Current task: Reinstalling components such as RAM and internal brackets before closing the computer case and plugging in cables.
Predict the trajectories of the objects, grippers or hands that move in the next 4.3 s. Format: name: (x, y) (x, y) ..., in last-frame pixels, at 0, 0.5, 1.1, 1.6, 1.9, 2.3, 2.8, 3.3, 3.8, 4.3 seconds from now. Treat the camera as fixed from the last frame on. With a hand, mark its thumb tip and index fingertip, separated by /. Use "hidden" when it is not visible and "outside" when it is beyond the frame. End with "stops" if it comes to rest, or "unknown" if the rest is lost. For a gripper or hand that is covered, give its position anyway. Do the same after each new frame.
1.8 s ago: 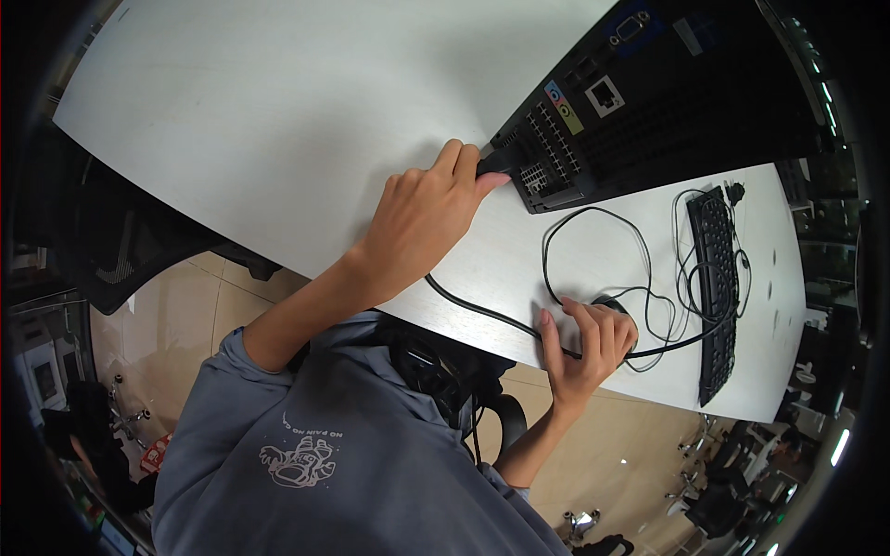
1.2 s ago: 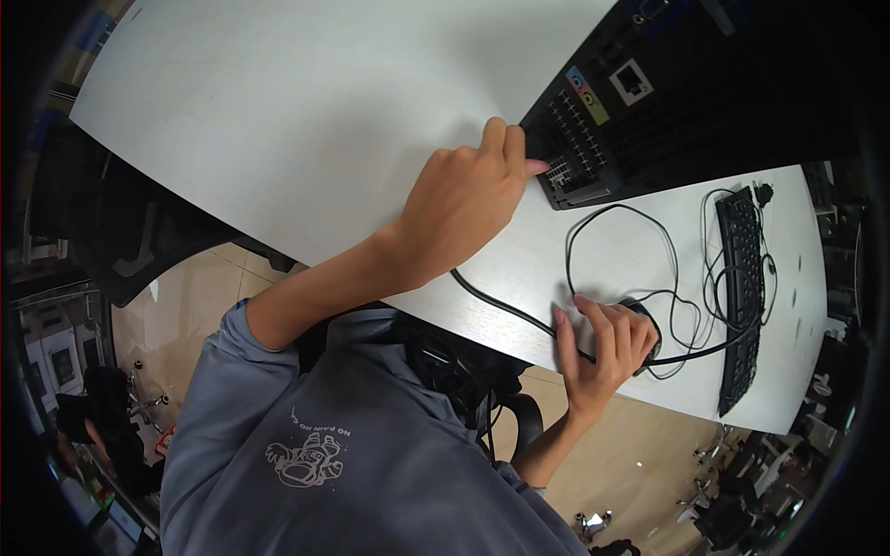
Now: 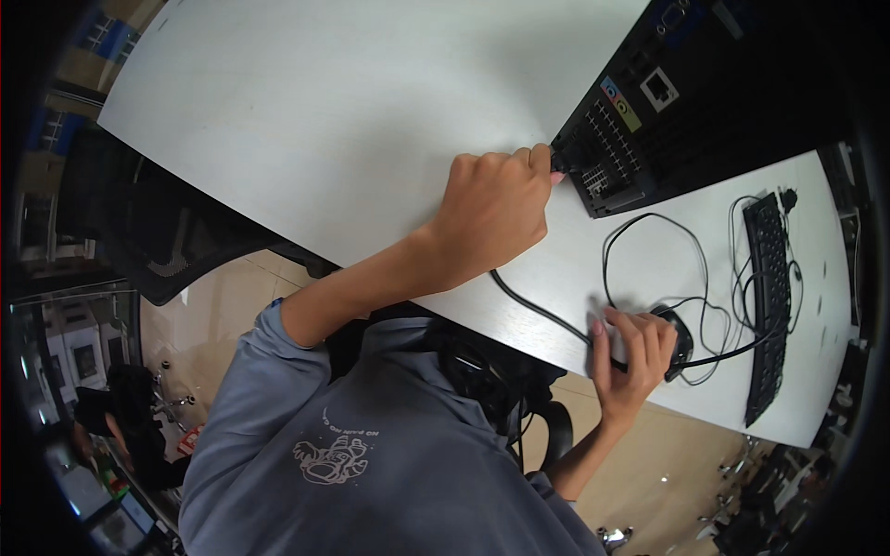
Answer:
black mouse USB cable plug: (797, 271) (797, 271) (797, 271) (797, 271) (797, 271) (795, 277) (810, 232) (832, 364) (616, 174) (591, 180)
left hand: (545, 183)/(529, 181) (555, 175)/(533, 172) (581, 174)/(555, 172) (521, 60)/(499, 119) (509, 71)/(493, 123) (508, 67)/(495, 117) (511, 69)/(498, 114) (547, 93)/(529, 117) (547, 190)/(528, 177) (557, 171)/(559, 155)
right hand: (603, 323)/(613, 312) (605, 321)/(619, 309) (623, 326)/(636, 318) (635, 327)/(648, 327) (751, 350)/(767, 359) (787, 232)/(783, 231) (819, 263)/(822, 257) (707, 436)/(783, 408) (530, 259)/(515, 221) (545, 242)/(534, 224)

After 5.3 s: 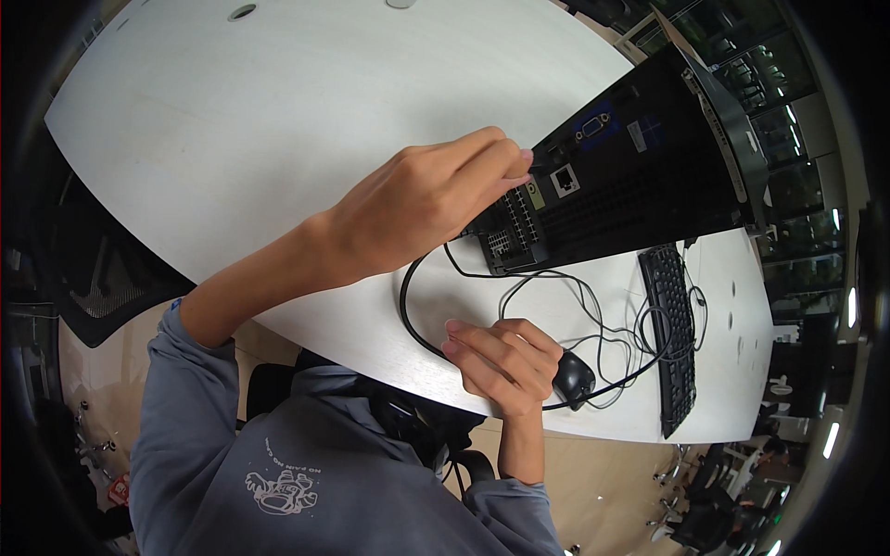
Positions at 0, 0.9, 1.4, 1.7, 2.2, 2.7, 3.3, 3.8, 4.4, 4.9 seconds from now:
black keyboard USB cable plug: hidden (710, 304) (710, 304) (693, 288) (741, 282) (596, 349) (468, 343) (510, 216) (530, 142) (538, 136)
left hand: (513, 182)/(518, 166) (396, 88)/(419, 123) (420, 105)/(418, 143) (423, 114)/(422, 149) (435, 117)/(432, 152) (488, 338)/(475, 330) (477, 337)/(482, 323) (487, 214)/(481, 209) (515, 154)/(506, 146) (536, 145)/(527, 135)
right hand: (453, 334)/(452, 337) (564, 370)/(588, 377) (694, 300)/(700, 294) (678, 282)/(685, 280) (728, 322)/(722, 309) (511, 427)/(515, 413) (405, 386)/(408, 367) (460, 372)/(472, 373) (487, 364)/(505, 370) (505, 361)/(524, 368)

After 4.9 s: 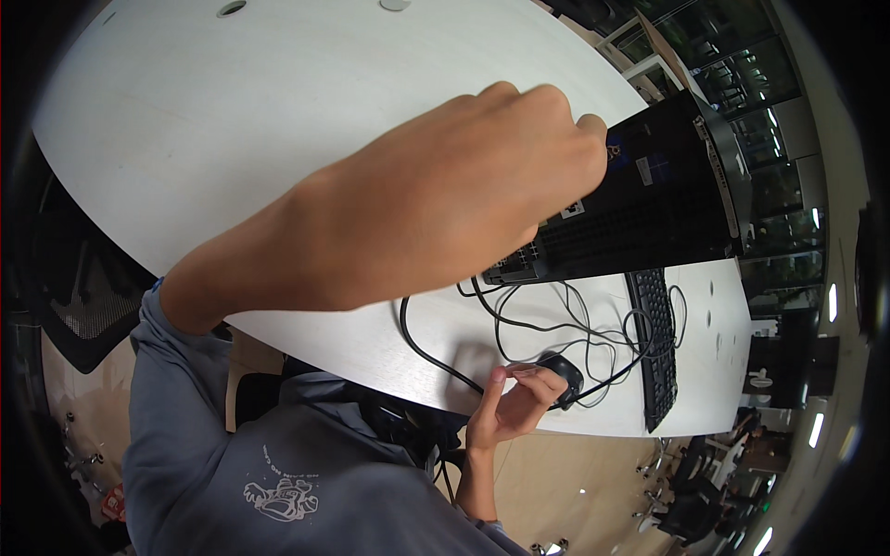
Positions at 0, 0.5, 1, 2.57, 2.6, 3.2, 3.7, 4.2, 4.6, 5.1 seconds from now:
left hand: (544, 168)/(536, 158) (553, 180)/(553, 166) (526, 207)/(518, 166) (553, 189)/(519, 173) (552, 190)/(519, 173) (557, 189)/(525, 171) (562, 192)/(537, 173) (569, 190)/(555, 169) (538, 187)/(517, 161) (539, 182)/(528, 174)

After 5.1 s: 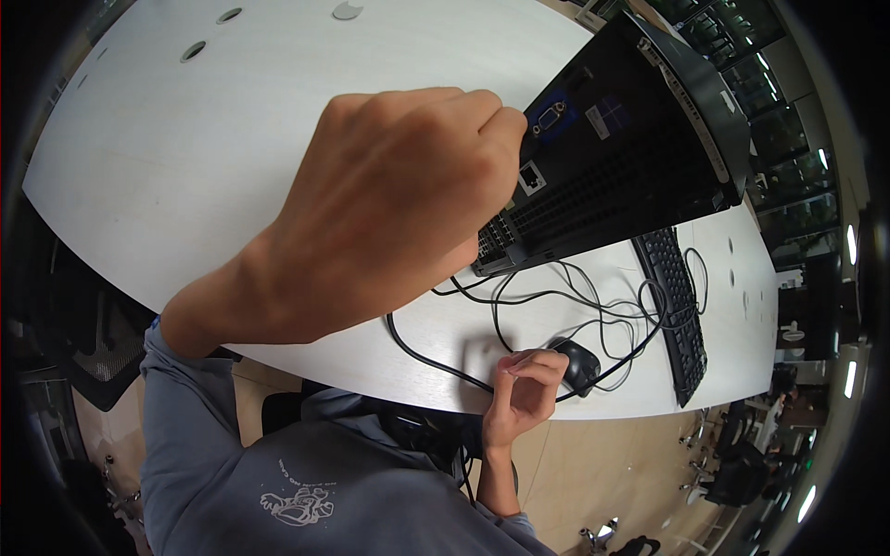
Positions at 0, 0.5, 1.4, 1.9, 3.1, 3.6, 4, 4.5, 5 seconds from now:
black keyboard USB cable plug: hidden hidden (535, 145) (512, 173) stops
left hand: (490, 163)/(471, 157) (485, 148)/(456, 132) (525, 152)/(494, 146) (483, 50)/(477, 46) (367, 125)/(366, 145) (369, 127)/(367, 146) (370, 128)/(369, 150) (362, 125)/(359, 149) (356, 125)/(351, 150)
right hand: (498, 360)/(512, 370) (499, 360)/(514, 370) (498, 354)/(510, 362) (633, 323)/(652, 325) (657, 276)/(674, 268) (653, 279)/(668, 270) (654, 276)/(674, 268) (664, 280)/(687, 277) (671, 290)/(672, 288)

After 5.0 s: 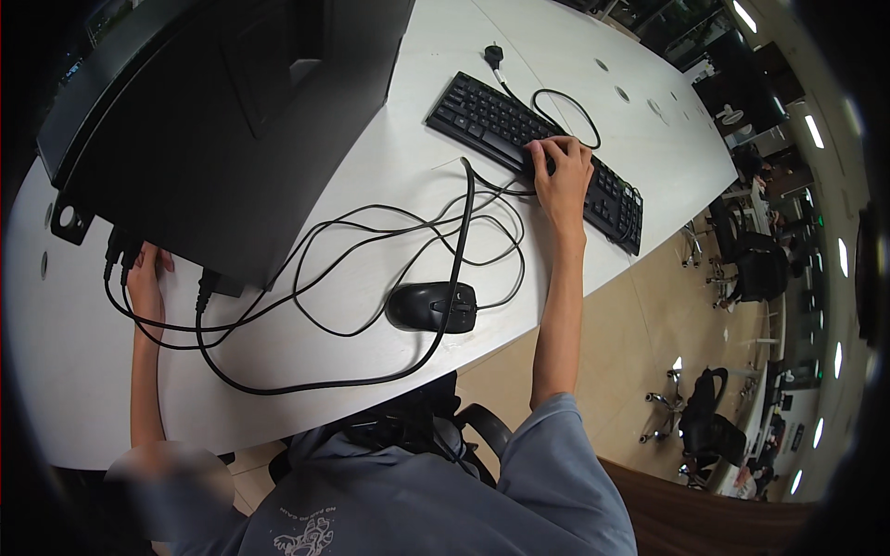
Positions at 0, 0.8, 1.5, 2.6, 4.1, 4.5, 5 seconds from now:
left hand: (151, 231)/(163, 251) (153, 234)/(163, 247) (155, 229)/(165, 245) (158, 229)/(167, 245) (156, 230)/(168, 243) (157, 230)/(169, 240) (158, 227)/(171, 231)
right hand: (534, 146)/(536, 142) (531, 159)/(559, 128) (529, 139)/(543, 128) (492, 138)/(507, 112) (556, 143)/(571, 134) (502, 138)/(514, 114) (479, 132)/(490, 109)

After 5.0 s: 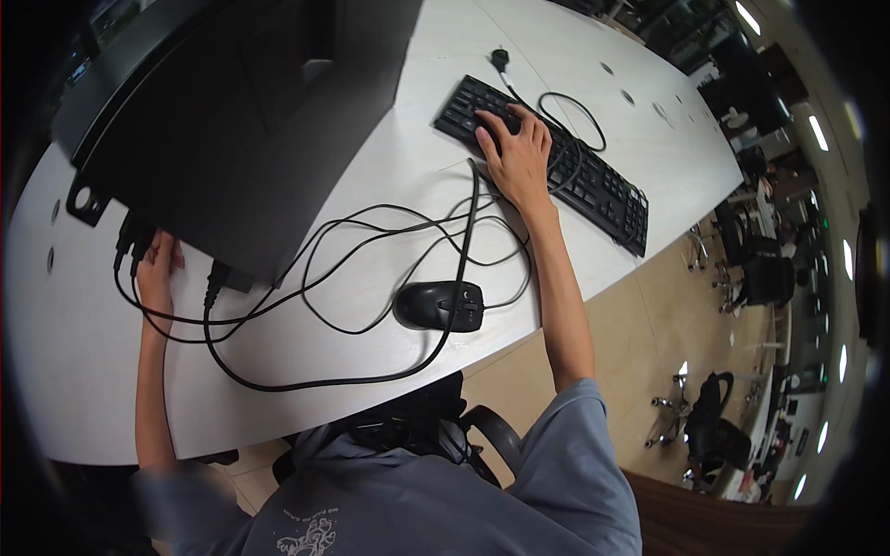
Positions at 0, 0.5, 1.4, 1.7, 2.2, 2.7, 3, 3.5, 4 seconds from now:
black mouse USB cable plug: (127, 236) (127, 236) (127, 236) (127, 236) (127, 236) (127, 236) (127, 236) (157, 228) (197, 388)
black keyboard USB cable plug: (143, 242) (143, 242) (143, 242) (138, 234) (53, 264) (247, 385) (524, 204) (577, 126) hidden
left hand: (164, 229)/(177, 232) (160, 235)/(170, 238) (134, 233)/(152, 252) (160, 225)/(147, 239) (73, 265)/(84, 287) (263, 398)/(251, 383) (189, 289)/(149, 283) (169, 234)/(158, 249) (224, 400)/(230, 404)
right hand: (481, 133)/(491, 111) (498, 139)/(524, 119) (533, 126)/(533, 122) (521, 3)/outside (115, 101)/(128, 59) (286, 427)/(267, 359) (520, 199)/(495, 216) (563, 122)/(574, 125) (516, 148)/(517, 137)

